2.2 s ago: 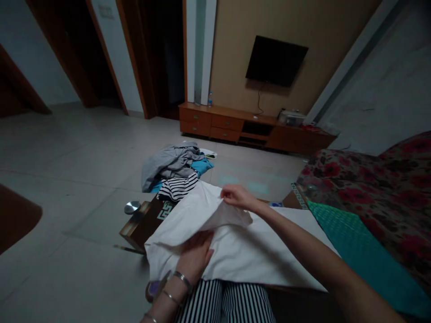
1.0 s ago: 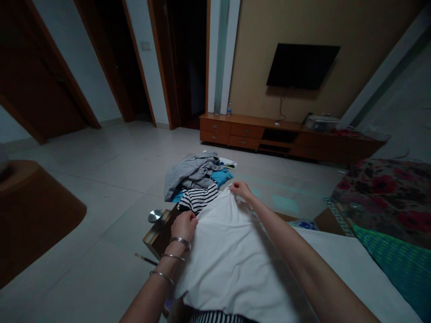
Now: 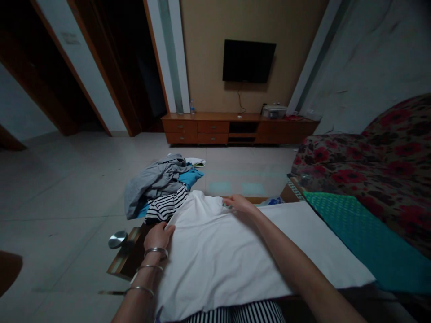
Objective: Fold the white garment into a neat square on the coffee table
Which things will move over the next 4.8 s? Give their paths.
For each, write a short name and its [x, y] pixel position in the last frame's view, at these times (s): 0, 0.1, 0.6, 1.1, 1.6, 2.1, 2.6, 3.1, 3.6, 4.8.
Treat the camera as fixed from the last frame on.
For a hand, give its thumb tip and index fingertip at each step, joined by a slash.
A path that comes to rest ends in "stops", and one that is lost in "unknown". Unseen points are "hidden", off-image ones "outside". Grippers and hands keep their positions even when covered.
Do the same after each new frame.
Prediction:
white T-shirt: [246, 251] [246, 251] [250, 251] [254, 251] [258, 246] [257, 245] [257, 245] [252, 240] [254, 239] [231, 253]
left hand: [173, 225]/[169, 230] [173, 225]/[169, 230] [177, 228]/[176, 229] [183, 220]/[182, 218] [199, 192]/[198, 192] [200, 190]/[196, 190] [194, 182]/[191, 185] [190, 183]/[187, 185] [197, 221]/[199, 209] [146, 278]/[144, 274]
right hand: [223, 201]/[228, 208] [221, 211]/[225, 213] [228, 211]/[227, 211] [227, 202]/[226, 201] [226, 201]/[225, 200] [227, 199]/[227, 198] [225, 195]/[225, 194] [217, 190]/[219, 190] [264, 211]/[260, 204] [158, 254]/[145, 259]

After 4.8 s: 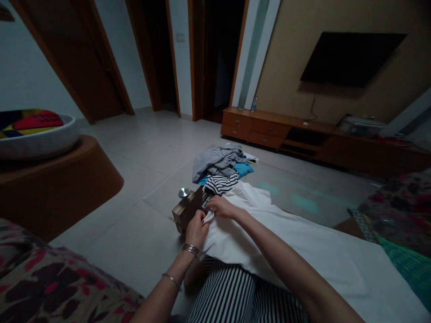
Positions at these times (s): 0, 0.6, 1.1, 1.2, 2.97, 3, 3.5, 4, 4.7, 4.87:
white T-shirt: [277, 242] [284, 249] [277, 248] [278, 245] [272, 241] [272, 241] [285, 247] [293, 254] [290, 252] [290, 252]
left hand: [206, 223]/[206, 220] [196, 228]/[191, 222] [199, 221]/[200, 219] [199, 220]/[198, 219] [242, 227]/[252, 218] [242, 227]/[252, 217] [242, 228]/[249, 217] [239, 229]/[241, 222] stops
right hand: [214, 212]/[206, 211] [223, 206]/[219, 201] [350, 275]/[348, 262] [352, 278]/[350, 264] unknown

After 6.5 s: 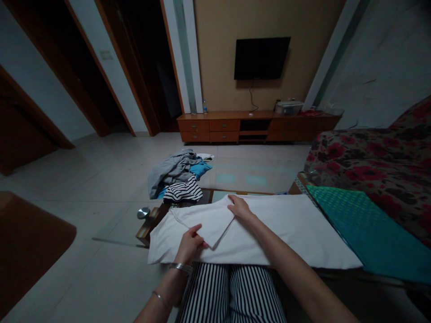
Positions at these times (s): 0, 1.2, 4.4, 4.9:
white T-shirt: [248, 229] [235, 225] [281, 219] [253, 225]
left hand: [203, 239]/[201, 226] [219, 234]/[218, 220] [289, 137]/[289, 140] unknown
right hand: [230, 206]/[228, 197] [232, 208]/[233, 199] [356, 203]/[345, 190] [237, 240]/[227, 233]

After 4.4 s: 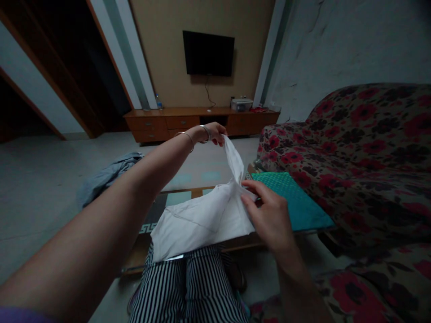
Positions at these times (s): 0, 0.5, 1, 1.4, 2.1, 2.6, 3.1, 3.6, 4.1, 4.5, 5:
white T-shirt: [212, 215] [189, 227] [192, 224] [196, 220] [196, 227] stops
right hand: [244, 195]/[240, 185] [171, 247]/[162, 242] [163, 259]/[159, 252] [226, 188]/[222, 185] [225, 180]/[224, 180] [226, 186]/[225, 188] [225, 185]/[224, 184] [229, 189]/[228, 189] [228, 188]/[227, 188] [225, 185]/[225, 186] [220, 200]/[220, 193]

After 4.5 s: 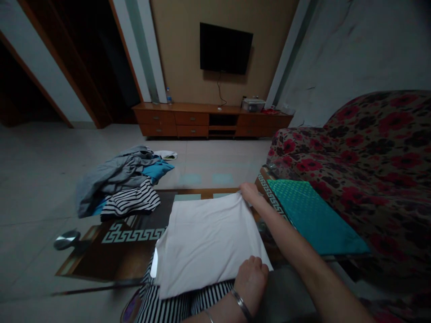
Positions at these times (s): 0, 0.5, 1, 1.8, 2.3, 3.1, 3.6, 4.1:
left hand: [263, 274]/[263, 273] [214, 229]/[206, 215] [179, 206]/[175, 204] [170, 205]/[169, 207] [251, 247]/[252, 228] [209, 216]/[205, 205] [170, 209]/[170, 208] [172, 204]/[169, 203]
right hand: [242, 190]/[241, 191] [234, 207]/[235, 199] [242, 220]/[242, 212] [242, 224]/[240, 216] [235, 193]/[235, 195] [223, 208]/[222, 201] [222, 210]/[222, 202] [193, 262]/[188, 252]

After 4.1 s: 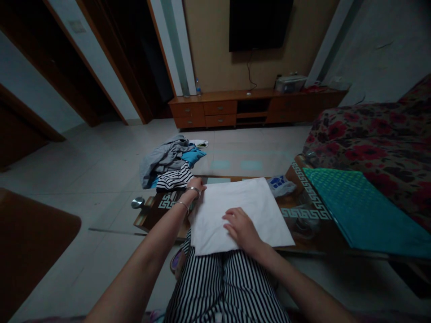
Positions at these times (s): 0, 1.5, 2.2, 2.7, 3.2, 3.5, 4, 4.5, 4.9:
white T-shirt: [237, 214] [222, 216] [224, 216] [232, 155] [228, 200] [229, 199] [229, 198] [230, 200] [232, 201]
left hand: [206, 182]/[203, 181] [212, 207]/[211, 196] [192, 212]/[190, 210] [198, 161]/[197, 157] [178, 205]/[186, 199] [202, 214]/[205, 208] [209, 215]/[212, 207] stops
right hand: [226, 226]/[222, 218] [240, 188]/[239, 182] [253, 184]/[253, 181] [282, 145]/[279, 139] [309, 230]/[299, 223] [272, 223]/[267, 218] [269, 225]/[266, 226] [252, 227]/[248, 220] [273, 230]/[271, 227]

